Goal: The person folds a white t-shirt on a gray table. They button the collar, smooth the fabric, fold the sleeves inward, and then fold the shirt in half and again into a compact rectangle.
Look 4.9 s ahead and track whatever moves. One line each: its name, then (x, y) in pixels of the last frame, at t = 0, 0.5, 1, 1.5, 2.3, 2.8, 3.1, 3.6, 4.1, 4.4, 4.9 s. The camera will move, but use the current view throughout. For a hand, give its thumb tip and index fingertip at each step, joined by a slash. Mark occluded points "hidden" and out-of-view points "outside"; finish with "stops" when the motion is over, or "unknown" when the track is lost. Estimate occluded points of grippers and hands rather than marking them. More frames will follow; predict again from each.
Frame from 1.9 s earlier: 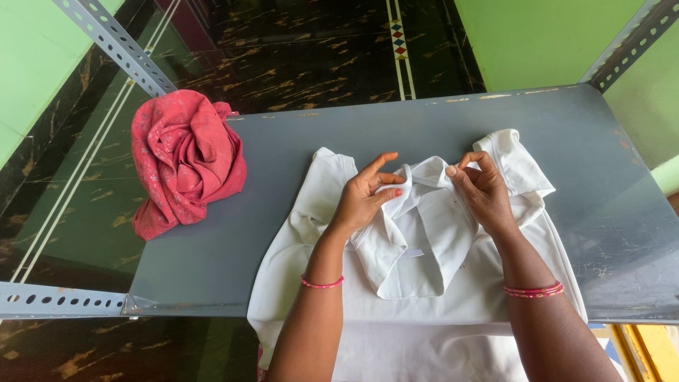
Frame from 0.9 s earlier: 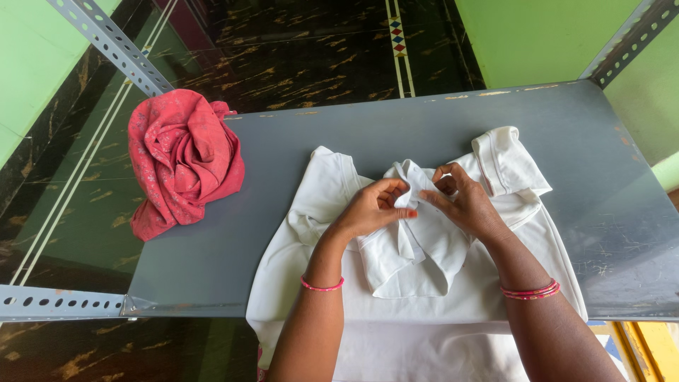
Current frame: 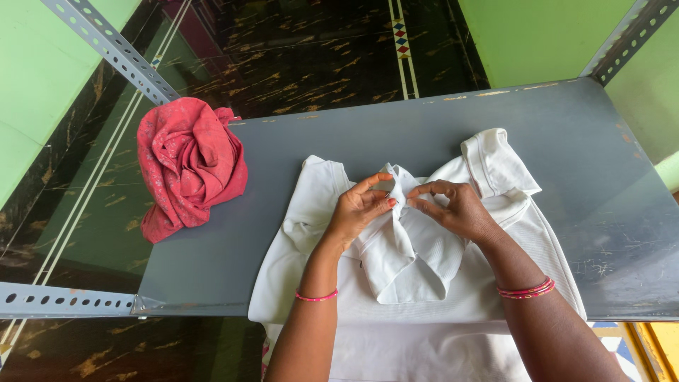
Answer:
left hand: (391, 205)/(390, 182) (403, 203)/(398, 178) (403, 200)/(398, 179) (395, 193)/(398, 174) (406, 203)/(401, 177) (389, 186)/(385, 183) (397, 192)/(394, 185) (400, 198)/(401, 189) (402, 199)/(396, 185) (393, 198)/(397, 181) (402, 200)/(400, 179)
right hand: (411, 207)/(412, 197) (412, 208)/(411, 199) (414, 210)/(417, 200) (413, 209)/(417, 195) (414, 209)/(412, 199) (419, 219)/(408, 216) (415, 196)/(416, 183) (416, 200)/(419, 197) (414, 205)/(417, 203) (413, 205)/(413, 202) (415, 201)/(412, 192)

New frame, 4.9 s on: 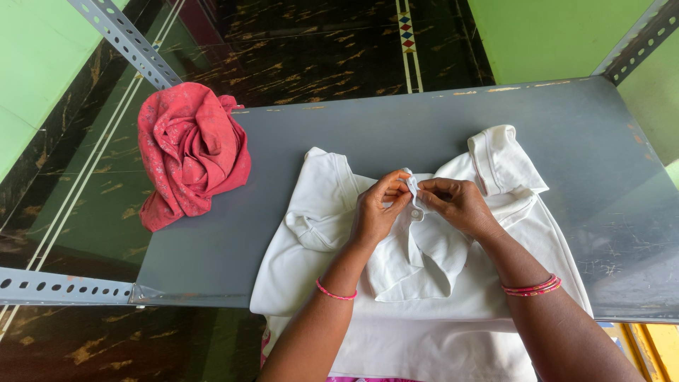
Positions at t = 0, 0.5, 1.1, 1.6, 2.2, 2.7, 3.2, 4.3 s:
left hand: (409, 194)/(407, 173) (415, 200)/(413, 166) (413, 192)/(407, 189) (409, 188)/(411, 188) (404, 196)/(402, 182) (379, 213)/(372, 199) (403, 267)/(392, 263) (384, 252)/(376, 239)
right hand: (422, 196)/(419, 187) (421, 195)/(417, 193) (421, 197)/(416, 187) (418, 198)/(420, 174) (421, 197)/(417, 184) (446, 180)/(437, 178) (458, 254)/(462, 241) (483, 237)/(467, 227)

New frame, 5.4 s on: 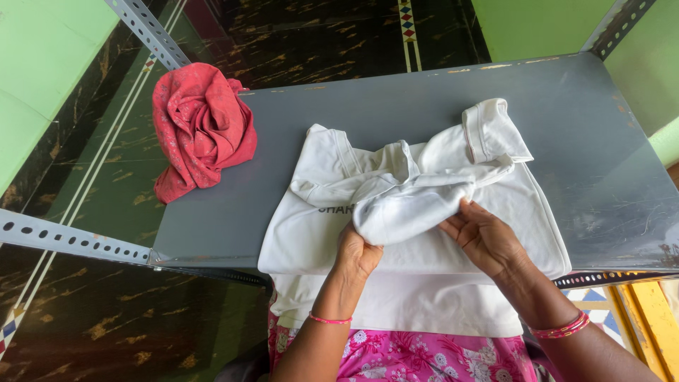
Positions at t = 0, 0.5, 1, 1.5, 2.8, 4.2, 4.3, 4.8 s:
left hand: (363, 210)/(369, 203) (365, 209)/(345, 187) (354, 175)/(369, 183) (380, 208)/(358, 196) (418, 185)/(425, 178) (422, 223)/(425, 201) (417, 220)/(423, 196) (412, 236)/(417, 208)
right hand: (466, 202)/(449, 200) (463, 204)/(467, 183) (449, 215)/(457, 189) (448, 214)/(455, 191) (443, 217)/(458, 190) (440, 219)/(435, 210) (448, 213)/(453, 193) (457, 216)/(454, 202)

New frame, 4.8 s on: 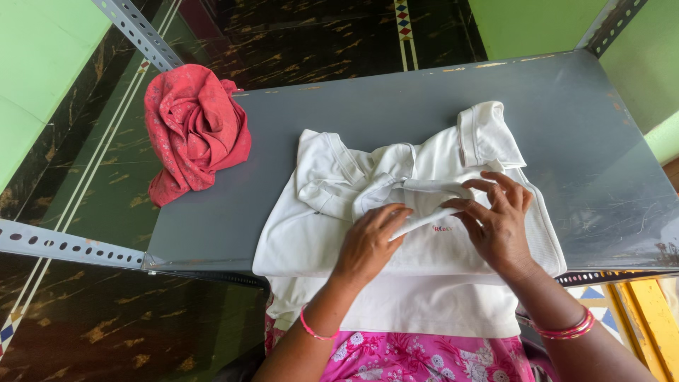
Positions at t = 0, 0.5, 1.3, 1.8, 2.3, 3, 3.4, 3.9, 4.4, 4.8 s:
white printed collared t-shirt: (407, 229) (404, 230) (411, 217) (402, 198) (404, 195) (406, 183) (402, 178) (411, 203) (391, 31) (405, 14)
left hand: (406, 235)/(410, 208) (383, 231)/(380, 224) (349, 156)/(356, 149) (325, 169)/(307, 140) (292, 140)/(283, 132) (269, 171)/(262, 158) (290, 241)/(271, 209) (299, 268)/(307, 272) (191, 2)/(202, 11) outside
right hand: (452, 214)/(449, 201) (465, 211)/(460, 202) (469, 155)/(471, 135) (477, 136)/(487, 117) (529, 98)/(554, 79) (540, 160)/(557, 162) (525, 220)/(544, 230) (542, 262)/(535, 253) outside outside

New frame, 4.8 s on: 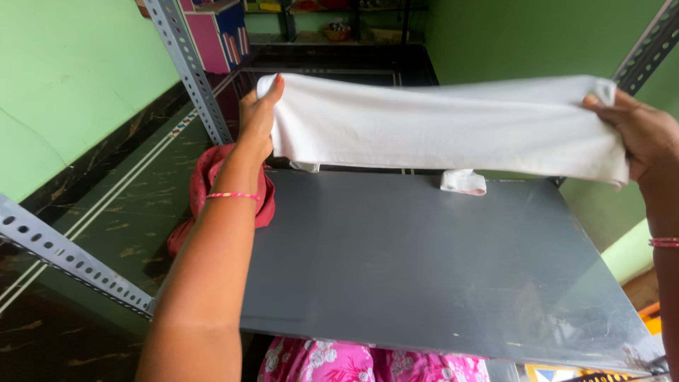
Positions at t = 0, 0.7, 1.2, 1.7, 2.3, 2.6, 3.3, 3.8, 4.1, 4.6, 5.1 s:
white printed collared t-shirt: (440, 127) (418, 99) (402, 85) (441, 160) (416, 260) (413, 286) (414, 282) (406, 250) (409, 249) (403, 246) (403, 246)
left hand: (281, 78)/(287, 87) (286, 79)/(293, 84) (297, 57)/(302, 59) (302, 119)/(307, 117) (291, 302)/(281, 279) (277, 343)/(268, 323) (356, 276)/(346, 246) (353, 233)/(343, 211) (322, 231)/(313, 211) (387, 271)/(381, 246) (333, 256)/(320, 235)
right hand: (591, 98)/(590, 85) (541, 82)/(530, 71) (522, 45)/(517, 39) (568, 143)/(555, 147) (555, 360)/(575, 362) outside (463, 295)/(471, 262) (450, 240)/(458, 218) (471, 249)/(478, 224) (400, 287)/(407, 255) (478, 274)/(497, 249)

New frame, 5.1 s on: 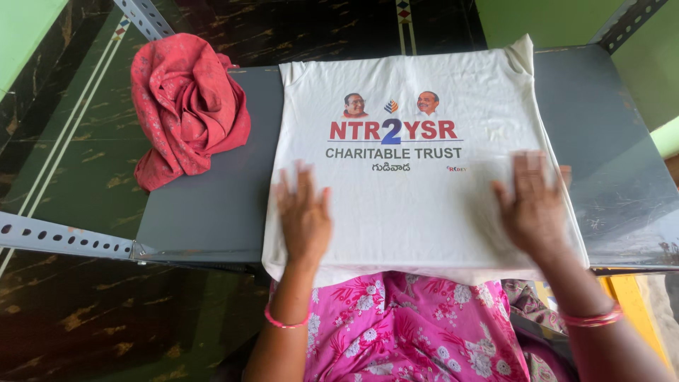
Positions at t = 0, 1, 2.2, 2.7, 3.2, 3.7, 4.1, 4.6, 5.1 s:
white printed collared t-shirt: (414, 168) (414, 168) (414, 168) (414, 168) (414, 168) (414, 168) (398, 160) (406, 187) (408, 212)
left hand: (326, 190)/(307, 167) (342, 184)/(323, 158) (297, 211)/(278, 194) (369, 115)/(362, 95) (287, 119)/(270, 108) (363, 70)/(357, 52) (295, 96)/(279, 86) (276, 152)/(263, 137) (278, 199)/(252, 180)
right hand: (495, 184)/(518, 151) (483, 159)/(512, 133) (502, 213)/(536, 180) (373, 123)/(377, 95) (489, 88)/(517, 70) (380, 79)/(391, 51) (448, 81)/(473, 62) (485, 130)/(516, 109) (487, 178)/(525, 154)

